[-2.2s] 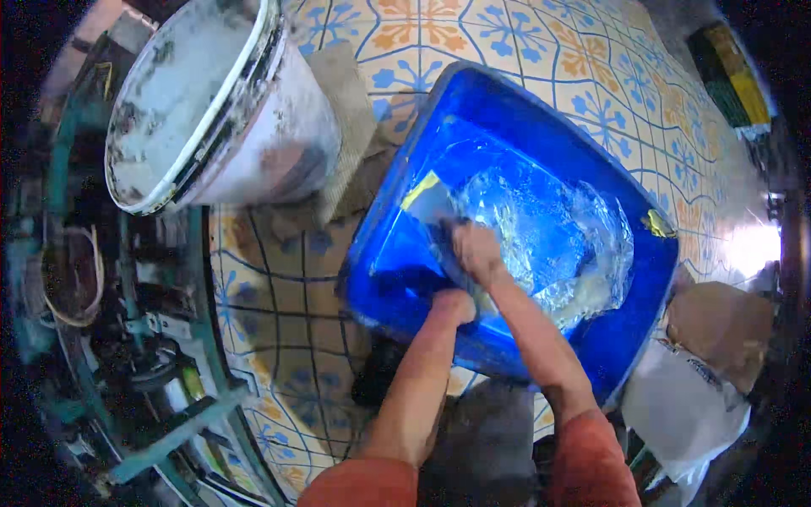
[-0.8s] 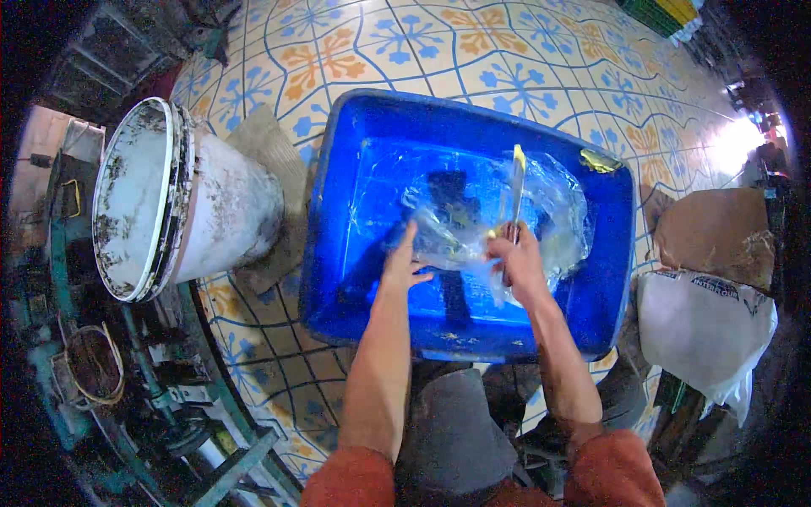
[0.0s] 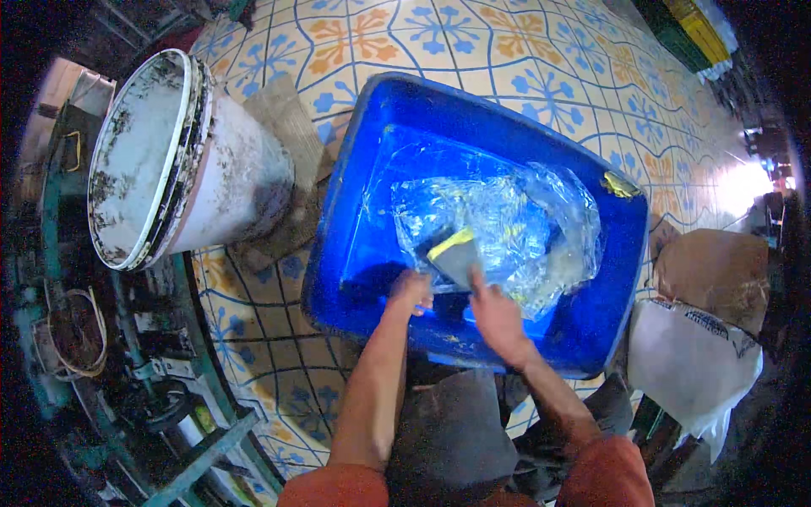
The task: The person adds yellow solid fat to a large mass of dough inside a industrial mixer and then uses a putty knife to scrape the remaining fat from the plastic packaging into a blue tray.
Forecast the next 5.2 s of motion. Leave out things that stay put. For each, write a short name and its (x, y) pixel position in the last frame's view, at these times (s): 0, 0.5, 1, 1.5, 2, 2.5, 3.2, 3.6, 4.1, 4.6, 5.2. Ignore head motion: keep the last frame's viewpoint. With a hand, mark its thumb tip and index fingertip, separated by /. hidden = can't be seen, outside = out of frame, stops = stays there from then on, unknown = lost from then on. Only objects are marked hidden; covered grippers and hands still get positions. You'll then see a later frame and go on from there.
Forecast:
metal putty knife: (463, 266) (451, 195) (527, 187) (434, 176) (476, 196) (493, 239) (532, 222) (501, 250) (453, 193) (522, 181) (436, 167)
clear plastic wrapper: (501, 238) (511, 229) (504, 228) (514, 228) (523, 234) (517, 233) (506, 234) (490, 234) (509, 233) (495, 237) (513, 236)
left hand: (427, 279)/(426, 285) (424, 281)/(426, 292) (434, 267)/(438, 278) (434, 291)/(432, 298) (433, 301)/(425, 306) (481, 307)/(459, 315) (419, 245)/(421, 253) (439, 277)/(441, 286) (442, 305)/(431, 317) (444, 317)/(439, 323) (462, 320)/(461, 318)
right hand: (479, 298)/(480, 261) (467, 222)/(462, 199) (538, 199)/(526, 209) (447, 210)/(438, 186) (481, 232)/(476, 201) (471, 268)/(485, 274) (516, 250)/(530, 251) (503, 275)/(517, 273) (463, 207)/(477, 200) (522, 199)/(511, 196) (448, 209)/(435, 183)

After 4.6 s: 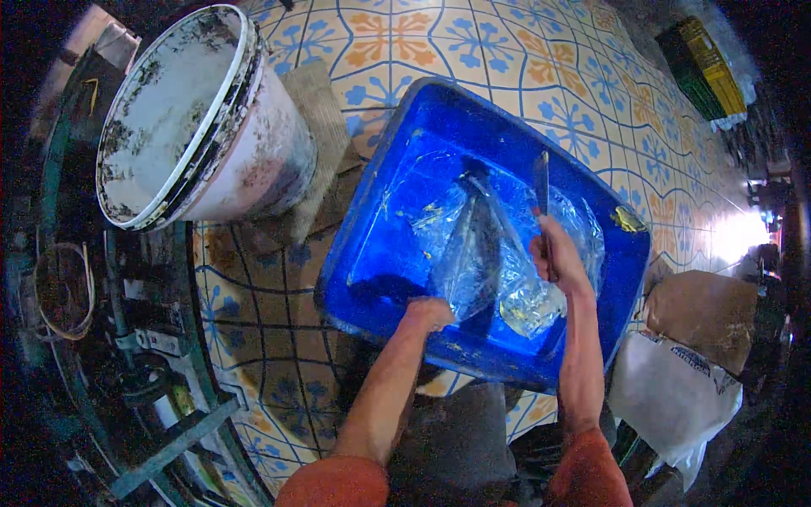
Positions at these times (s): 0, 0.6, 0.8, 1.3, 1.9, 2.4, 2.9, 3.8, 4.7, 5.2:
metal putty knife: (544, 203) (460, 177) (453, 266) (493, 280) (483, 267) (495, 222) (542, 225) (590, 212) hidden hidden
clear plastic wrapper: (507, 253) (523, 255) (512, 259) (518, 252) (518, 253) (519, 256) (517, 258) (525, 288) stops
left hand: (445, 325)/(439, 330) (462, 330)/(460, 328) (463, 335)/(459, 332) (463, 338)/(459, 336) (474, 349)/(470, 347) (481, 358)/(475, 355) (463, 345)/(448, 339) (439, 345)/(432, 329) unknown
right hand: (542, 220)/(531, 216) (466, 220)/(458, 192) (477, 281)/(461, 258) (499, 304)/(504, 273) (492, 289)/(490, 261) (497, 241)/(494, 225) (534, 255)/(543, 255) (586, 241)/(576, 243) unknown

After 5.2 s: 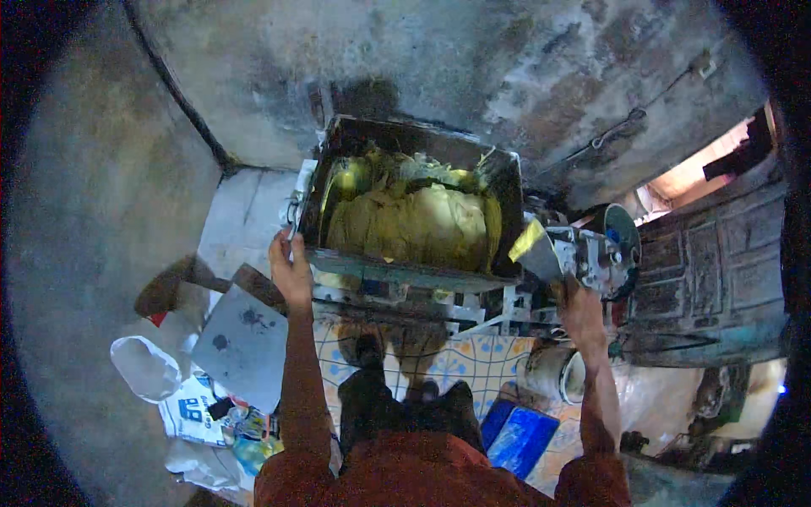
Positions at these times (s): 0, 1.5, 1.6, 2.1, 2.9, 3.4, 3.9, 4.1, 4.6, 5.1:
metal putty knife: (544, 262) (459, 148) (457, 138) (491, 144) (422, 145) (408, 166) (426, 175) (468, 144) (428, 141) (408, 135)
left hand: (288, 242)/(282, 237) (308, 205)/(292, 208) (306, 209)/(291, 213) (311, 209)/(298, 211) (307, 209)/(297, 212) (310, 210)/(301, 209) (305, 213)/(299, 217) (304, 212)/(298, 216) stops
right hand: (549, 290)/(556, 289) (463, 161)/(465, 154) (464, 155)/(467, 149) (502, 152)/(516, 156) (437, 151)/(442, 146) (408, 158)/(407, 148) (442, 179)/(440, 170) (483, 163)/(487, 157) (440, 151)/(442, 148) (424, 143)/(434, 139)

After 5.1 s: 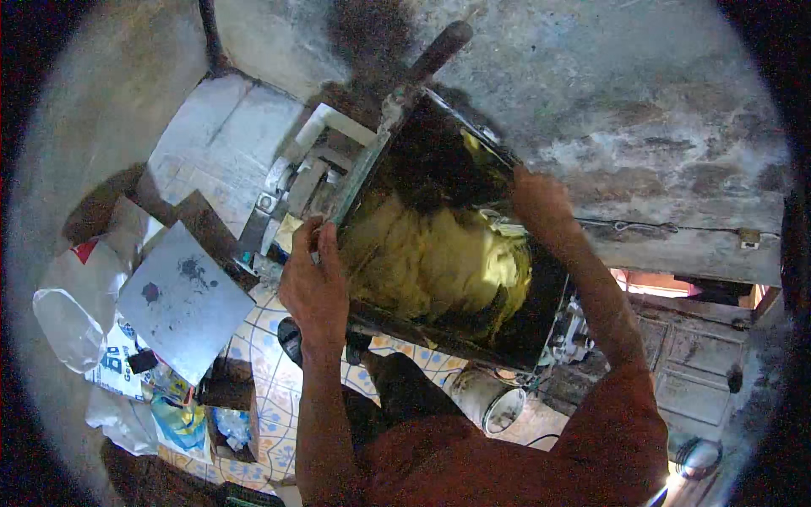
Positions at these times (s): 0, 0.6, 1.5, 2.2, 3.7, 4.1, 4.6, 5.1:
metal putty knife: (494, 166) (437, 161) (516, 219) (585, 238) (511, 247) (565, 263) (562, 302) (553, 299)
right hand: (511, 189)/(520, 189) (448, 163)/(457, 157) (539, 235)/(543, 228) (603, 262)/(605, 247) (534, 243)/(540, 239) (576, 271)/(582, 272) (572, 308)/(582, 319) (557, 302)/(564, 306)

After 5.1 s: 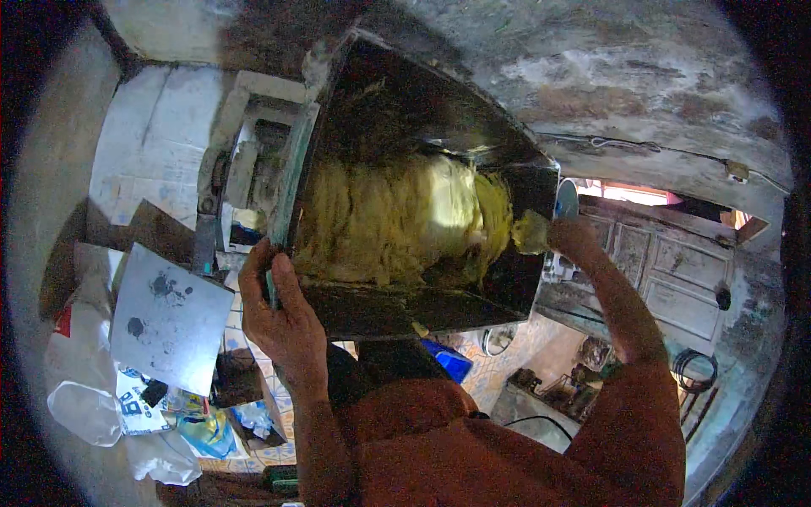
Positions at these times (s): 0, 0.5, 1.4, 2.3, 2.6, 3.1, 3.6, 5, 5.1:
metal putty knife: (537, 233) (555, 217) (548, 206) (554, 266) (493, 302) (445, 309) (470, 370) (441, 227) (475, 189)
left hand: (279, 258)/(263, 246) (282, 256)/(266, 244) (274, 261)/(258, 247) (272, 254)/(258, 241) (272, 252)/(260, 237) (266, 249)/(253, 240) (270, 248)/(256, 237) (262, 253)/(247, 241) (264, 254)/(250, 239)
right hand: (542, 236)/(550, 239) (564, 226)/(572, 225) (562, 217)/(571, 215) (567, 298)/(572, 287) (511, 328)/(518, 319) (470, 350)/(468, 323) (490, 400)/(486, 376) (473, 258)/(481, 260) (489, 246)/(492, 234)

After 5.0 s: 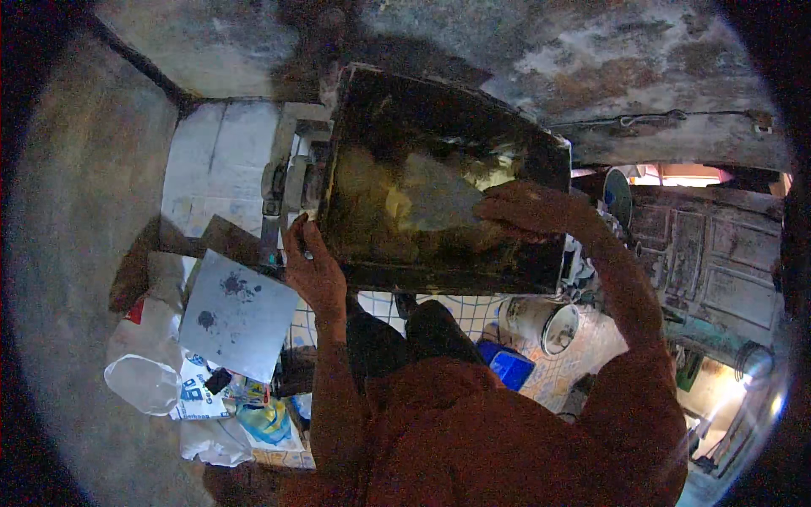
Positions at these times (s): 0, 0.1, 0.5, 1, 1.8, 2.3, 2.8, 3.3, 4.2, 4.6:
metal putty knife: (456, 200) (486, 168) (540, 199) (562, 144) (495, 119) (408, 102) (457, 129) (524, 148) (535, 259) (526, 283)
left hand: (314, 223)/(304, 218) (315, 224)/(306, 217) (318, 218)/(309, 210) (332, 217)/(314, 215) (332, 222)/(312, 219) (337, 220)/(315, 216) (340, 217)/(316, 212) (339, 217)/(319, 213) (329, 216)/(317, 211) (327, 216)/(311, 208)
right hand: (484, 223)/(497, 228) (503, 215)/(509, 207) (554, 230)/(556, 217) (576, 161)/(574, 146) (501, 132)/(500, 115) (436, 112)/(443, 105) (490, 124)/(490, 118) (547, 152)/(548, 143) (550, 293)/(556, 287) (533, 319)/(536, 316)

